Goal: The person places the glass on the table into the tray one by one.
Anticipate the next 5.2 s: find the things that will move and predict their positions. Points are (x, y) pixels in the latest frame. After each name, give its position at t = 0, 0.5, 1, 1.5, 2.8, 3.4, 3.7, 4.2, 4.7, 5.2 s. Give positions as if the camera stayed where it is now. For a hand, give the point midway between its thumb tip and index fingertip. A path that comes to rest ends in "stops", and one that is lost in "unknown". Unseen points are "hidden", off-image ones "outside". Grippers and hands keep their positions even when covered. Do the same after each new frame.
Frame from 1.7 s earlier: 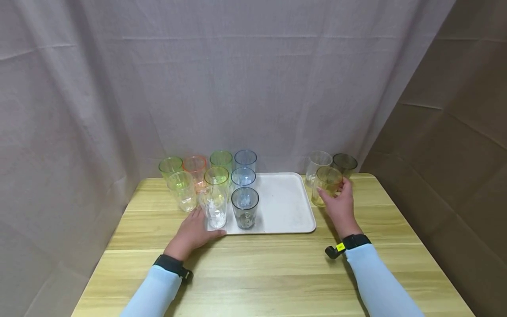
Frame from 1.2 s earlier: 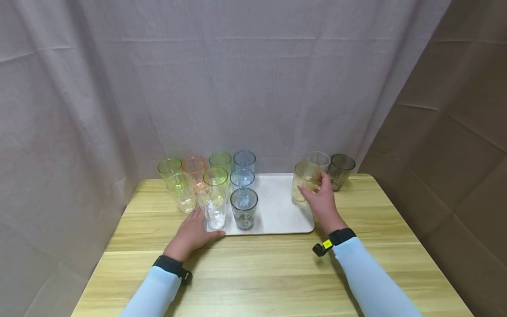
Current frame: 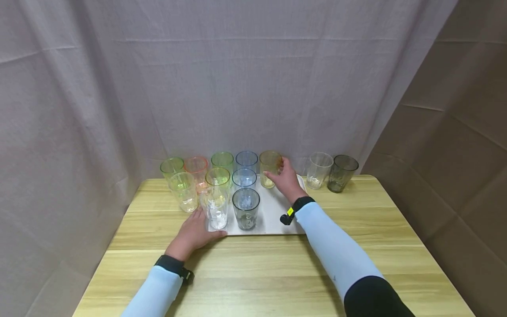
dark gray glass: (341, 173) (341, 173) (341, 173) (341, 173) (342, 173) (341, 179) (327, 182) (291, 183) (274, 183) (270, 186)
right hand: (281, 165) (281, 165) (283, 167) (322, 182) (353, 170) (351, 176) (336, 179) (300, 181) (282, 181) (279, 184)

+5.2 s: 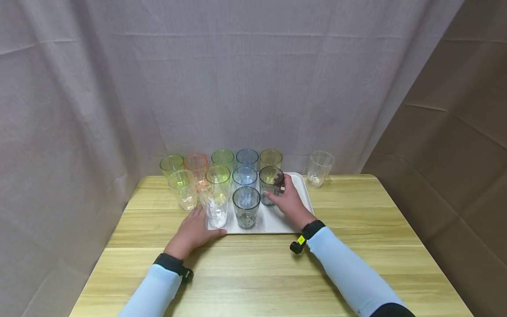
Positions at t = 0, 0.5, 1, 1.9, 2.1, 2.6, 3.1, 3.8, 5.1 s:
clear glass: (319, 168) (319, 168) (319, 168) (320, 170) (320, 170) (319, 175) (320, 195) (288, 204) (275, 207)
right hand: (279, 183) (280, 183) (310, 180) (327, 165) (327, 165) (328, 170) (329, 190) (296, 198) (283, 203)

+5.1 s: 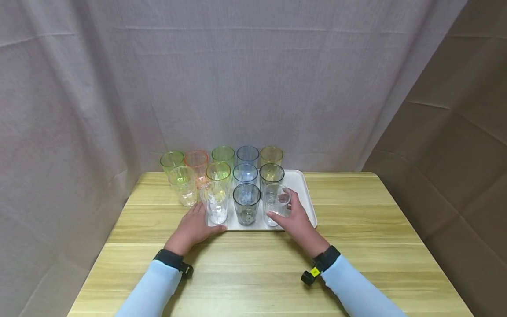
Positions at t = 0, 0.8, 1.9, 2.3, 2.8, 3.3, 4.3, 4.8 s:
clear glass: (185, 187) (185, 187) (184, 190) (187, 214) (229, 243) (257, 244) (290, 235) (308, 197)
left hand: (224, 213) (215, 213) (188, 184) (194, 209) (234, 239) (262, 243) (230, 235) (225, 234)
right hand: (284, 200) (298, 210) (302, 216) (302, 219) (285, 235) (270, 242) (300, 234) (318, 194)

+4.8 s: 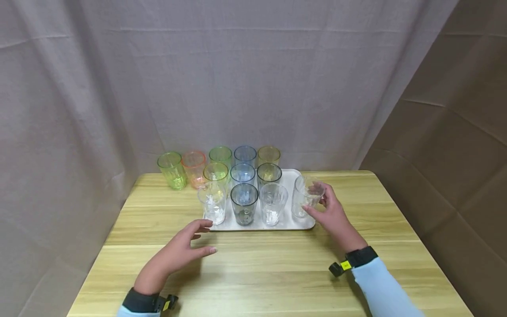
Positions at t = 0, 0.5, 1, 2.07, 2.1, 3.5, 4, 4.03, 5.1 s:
clear glass: (306, 196) (294, 168) (292, 166) stops
green glass: (173, 170) (173, 170) (173, 170) (173, 170) (173, 170) (173, 170) (173, 171) (172, 172) (188, 229)
left hand: (223, 234) (222, 235) (220, 235) (216, 232) (216, 232) (174, 173) (178, 165) (178, 165) (193, 223)
right hand: (315, 193) (304, 166) (300, 163) (309, 167) (311, 168) (298, 231) stops

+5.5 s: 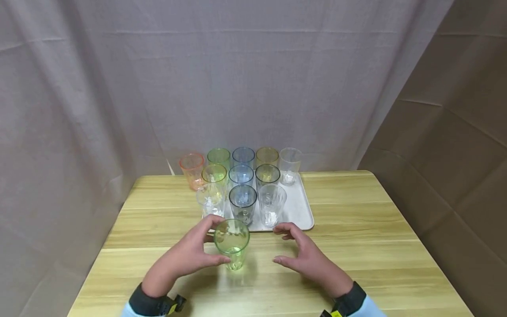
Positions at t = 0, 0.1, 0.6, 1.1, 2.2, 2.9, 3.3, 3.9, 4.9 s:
green glass: (233, 244) (248, 249) (260, 253) (280, 245) (300, 183) (293, 182) stops
left hand: (237, 240) (252, 245) (265, 249) (235, 241) (211, 239) (210, 238) (210, 238) (210, 237) (190, 176)
right hand: (283, 242) (277, 246) (270, 253) (288, 245) (308, 182) (301, 181) (303, 181) (308, 218) (300, 236)

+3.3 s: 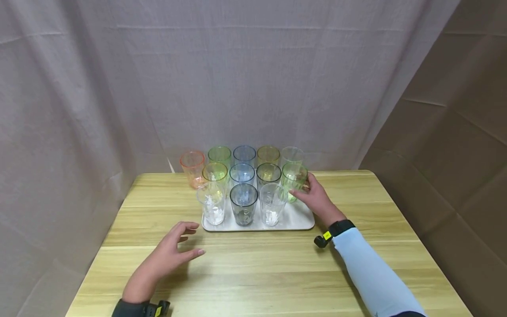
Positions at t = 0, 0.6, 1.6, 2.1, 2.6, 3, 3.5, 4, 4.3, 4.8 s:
orange glass: (194, 169) (194, 169) (194, 169) (194, 169) (181, 192) (174, 218) (210, 234) (264, 249) (268, 251) (279, 246)
left hand: (210, 237) (211, 236) (191, 174) (200, 164) (185, 185) (178, 212) (215, 231) (267, 246) (272, 249) (252, 240)
right hand: (304, 181) (309, 218) (300, 236) (300, 237) (305, 236) (304, 235) (295, 237) (281, 247) (275, 251) (285, 246)

